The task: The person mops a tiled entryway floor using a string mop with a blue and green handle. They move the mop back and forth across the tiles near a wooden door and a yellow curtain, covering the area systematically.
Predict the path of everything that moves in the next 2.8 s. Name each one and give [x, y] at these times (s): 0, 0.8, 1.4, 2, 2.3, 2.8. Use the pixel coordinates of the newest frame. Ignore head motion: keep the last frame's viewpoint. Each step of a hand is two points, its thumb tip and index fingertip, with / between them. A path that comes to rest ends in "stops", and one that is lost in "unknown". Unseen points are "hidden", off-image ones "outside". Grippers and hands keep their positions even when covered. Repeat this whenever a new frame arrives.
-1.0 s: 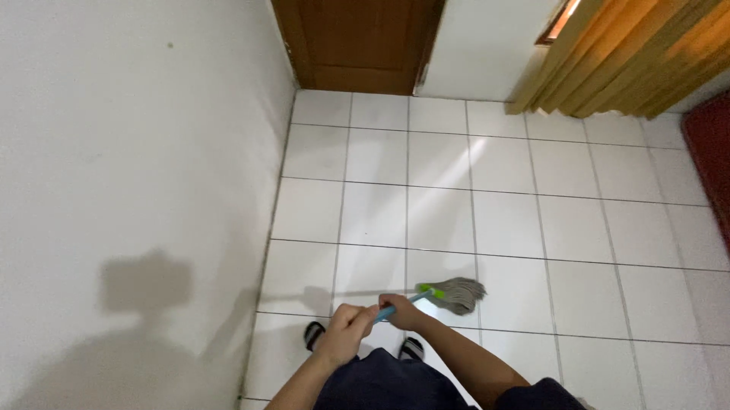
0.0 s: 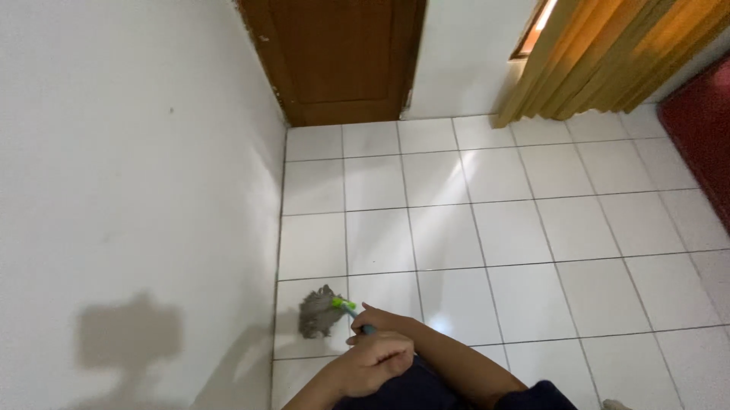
string mop with blue and green handle: [346, 307] [515, 284] [348, 278] [312, 284] [386, 261] [495, 270]
left hand: [412, 357]/[394, 371] [447, 278]/[437, 310] [364, 312]/[343, 314] [379, 329]/[350, 331] [384, 290]/[414, 314] [438, 233]/[441, 280]
right hand: [359, 337]/[370, 339] [458, 300]/[463, 300] [335, 310]/[335, 306] [321, 324]/[332, 316] [391, 296]/[392, 300] [454, 287]/[452, 284]

